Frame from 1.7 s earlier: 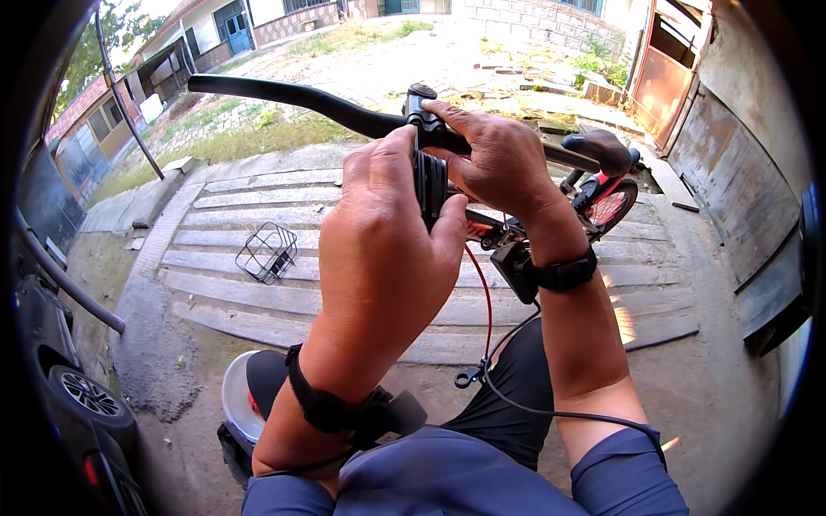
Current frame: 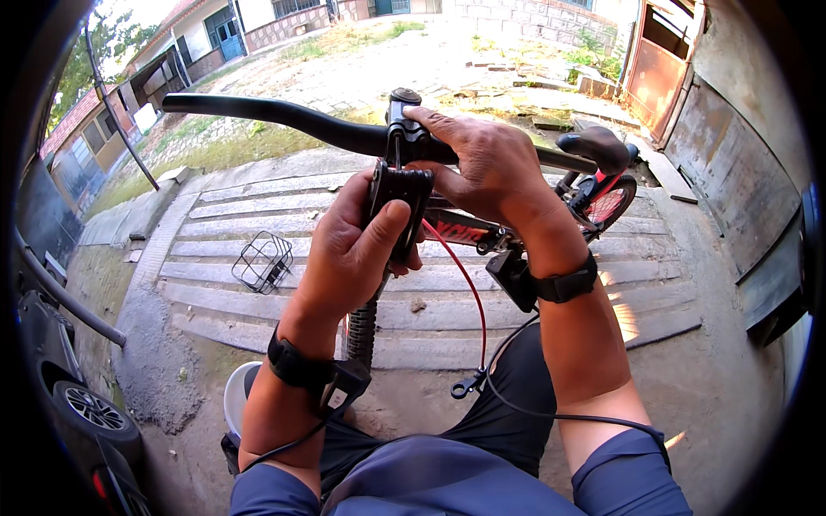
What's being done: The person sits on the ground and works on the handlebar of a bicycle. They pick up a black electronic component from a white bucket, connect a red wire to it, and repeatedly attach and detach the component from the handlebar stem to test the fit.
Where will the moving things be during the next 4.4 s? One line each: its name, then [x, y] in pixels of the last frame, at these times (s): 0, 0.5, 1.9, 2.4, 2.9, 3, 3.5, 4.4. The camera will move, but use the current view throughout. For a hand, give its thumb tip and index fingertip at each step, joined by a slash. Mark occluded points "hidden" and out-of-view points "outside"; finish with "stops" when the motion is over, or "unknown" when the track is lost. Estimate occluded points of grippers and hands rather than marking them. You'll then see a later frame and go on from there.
black folding hex multi-tool: [399, 200] [404, 201] [426, 202] [453, 194] [485, 172] stops
red and black bicycle with black handlebar: [405, 137] [403, 137] [410, 136] [417, 136] [407, 133] [413, 135] [390, 113] [416, 137]
left hand: [401, 198]/[407, 185] [391, 204]/[417, 181] [230, 64]/[216, 68] [211, 71]/[203, 90] [215, 77]/[204, 98] [218, 73]/[206, 95] [216, 75]/[208, 95] [212, 78]/[208, 93]
right hand: [421, 166]/[415, 112] [418, 167]/[415, 109] [427, 239]/[418, 211] [458, 222]/[450, 192] [503, 187]/[494, 165] [506, 176]/[505, 156] [322, 185]/[336, 175] [481, 177]/[516, 136]

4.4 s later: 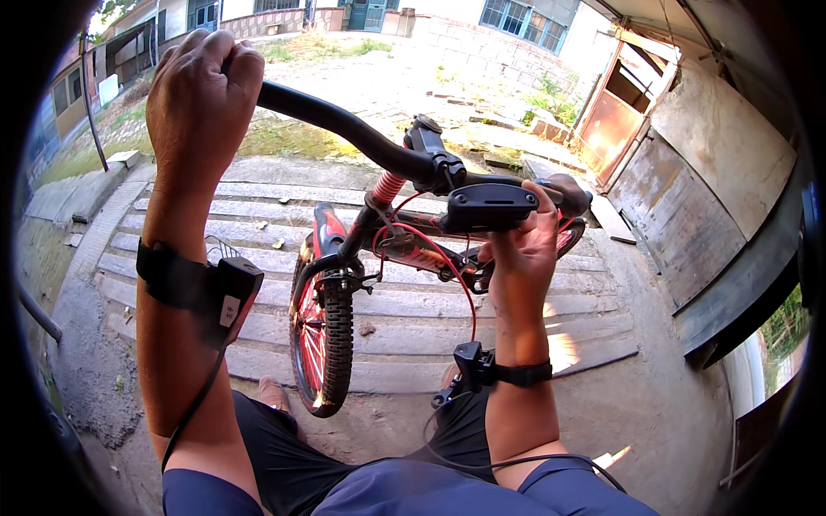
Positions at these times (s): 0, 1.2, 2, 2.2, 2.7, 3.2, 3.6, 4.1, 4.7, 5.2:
black folding hex multi-tool: [490, 206] [466, 220] [499, 237] [485, 237] [466, 234] [441, 219] [437, 212] [435, 206] [452, 214] [459, 218]
left hand: [242, 50]/[227, 66] [238, 50]/[224, 68] [239, 46]/[219, 70] [240, 46]/[220, 70] [237, 46]/[219, 70] [238, 47]/[218, 69] [241, 47]/[219, 67] [239, 47]/[218, 68] [235, 51]/[211, 75] [236, 52]/[212, 79]
right hand: [486, 217]/[519, 183] [452, 222]/[466, 181] [466, 231]/[487, 201] [465, 216]/[483, 197] [470, 199]/[476, 196] [494, 182]/[458, 184] [491, 181]/[459, 180] [482, 178]/[452, 173] [474, 184]/[475, 184] [461, 194]/[478, 184]

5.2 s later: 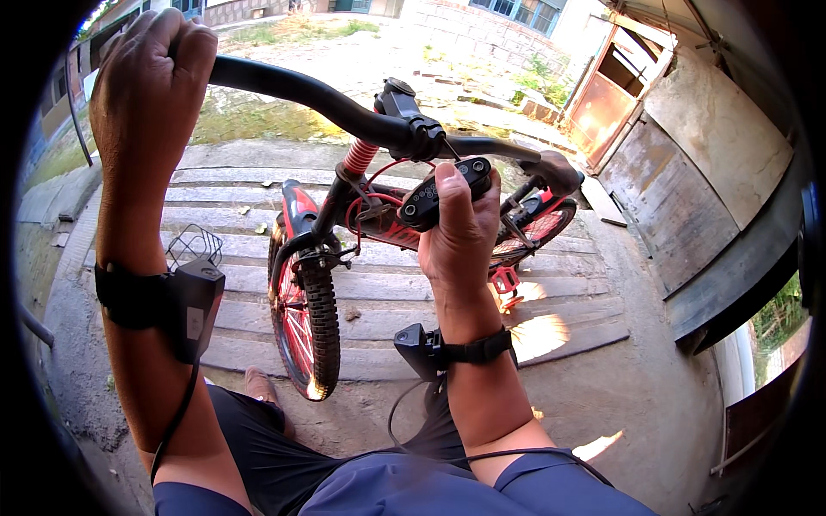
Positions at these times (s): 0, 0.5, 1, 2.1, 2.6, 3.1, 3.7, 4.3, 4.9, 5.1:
black folding hex multi-tool: [441, 196] [462, 186] [492, 207] [436, 195] [431, 194] [459, 199] [458, 209] [429, 195] [426, 174] [430, 176]
right hand: [443, 170]/[462, 159] [450, 196]/[457, 153] [459, 205]/[487, 177] [448, 161]/[472, 159] [438, 163]/[463, 157] [470, 199]/[452, 167] [452, 184]/[472, 163] [449, 160]/[462, 158] [510, 156]/[455, 141] [506, 155]/[458, 142]

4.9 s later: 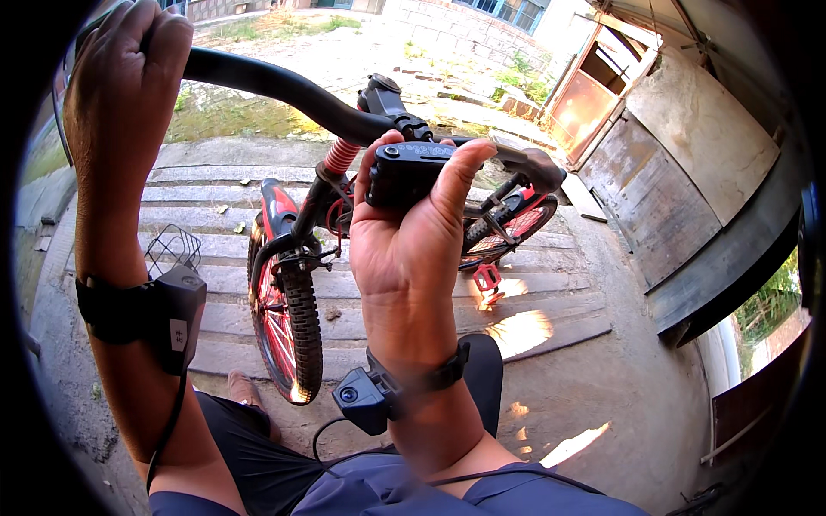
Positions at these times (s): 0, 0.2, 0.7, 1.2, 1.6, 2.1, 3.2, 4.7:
black folding hex multi-tool: [409, 172] [413, 173] [413, 172] [412, 180] [411, 172] [451, 187] [446, 228] [401, 209]
right hand: [497, 153]/[439, 137] [492, 152]/[442, 138] [485, 152]/[439, 137] [463, 147]/[435, 149] [474, 142]/[440, 142] [421, 194]/[432, 156] [424, 226]/[450, 194] [379, 196]/[408, 179]

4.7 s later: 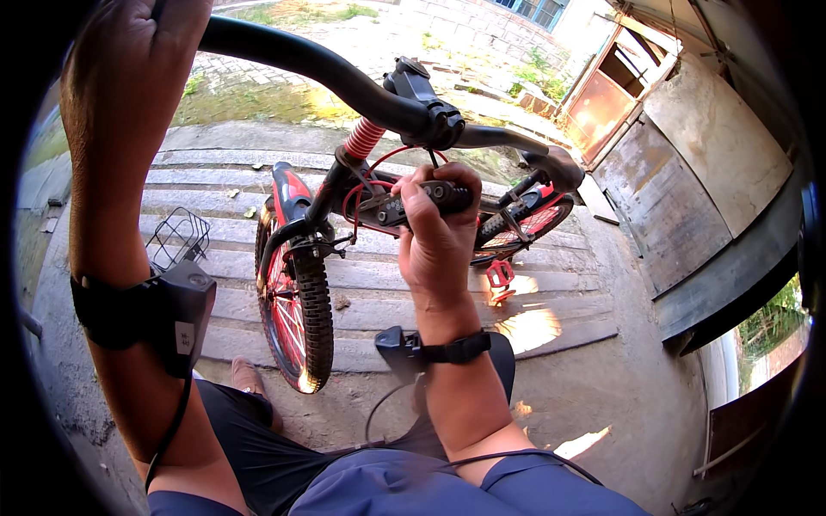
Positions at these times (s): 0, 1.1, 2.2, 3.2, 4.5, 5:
black folding hex multi-tool: [430, 201] [456, 206] [441, 212] [444, 215] [445, 202] [472, 214]
red and black bicycle with black handlebar: [438, 123] [444, 125] [445, 125] [454, 130] hidden [444, 126]
left hand: outside/[163, 25] outside/[167, 24] outside/[167, 32] outside/[180, 23] unknown
right hand: [408, 186]/[439, 171] [428, 201]/[454, 174] [446, 195]/[462, 171] [459, 192]/[467, 177] [420, 203]/[441, 178] [434, 216]/[452, 191]

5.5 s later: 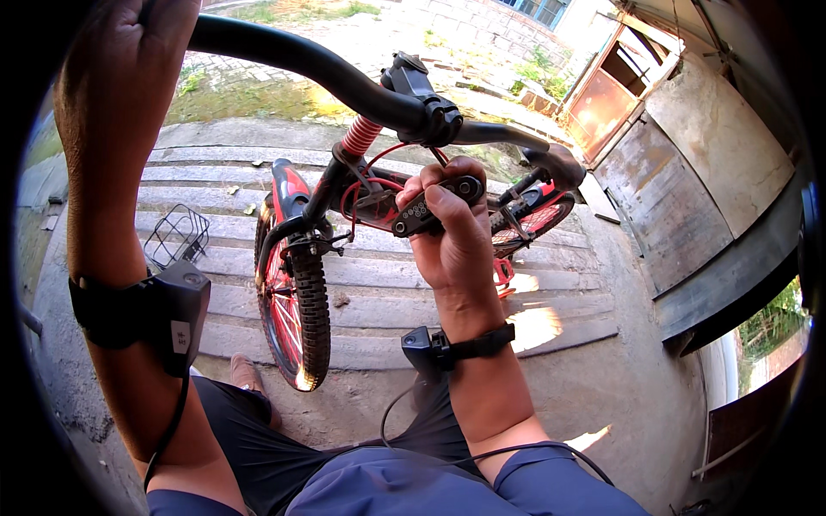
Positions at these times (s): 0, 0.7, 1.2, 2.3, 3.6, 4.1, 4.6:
black folding hex multi-tool: [432, 208] [424, 208] [425, 208] [450, 196] [456, 196] stops
right hand: [430, 194]/[451, 165] [435, 191]/[452, 170] [445, 186]/[453, 170] [434, 198]/[462, 155] [498, 191]/[464, 162] stops

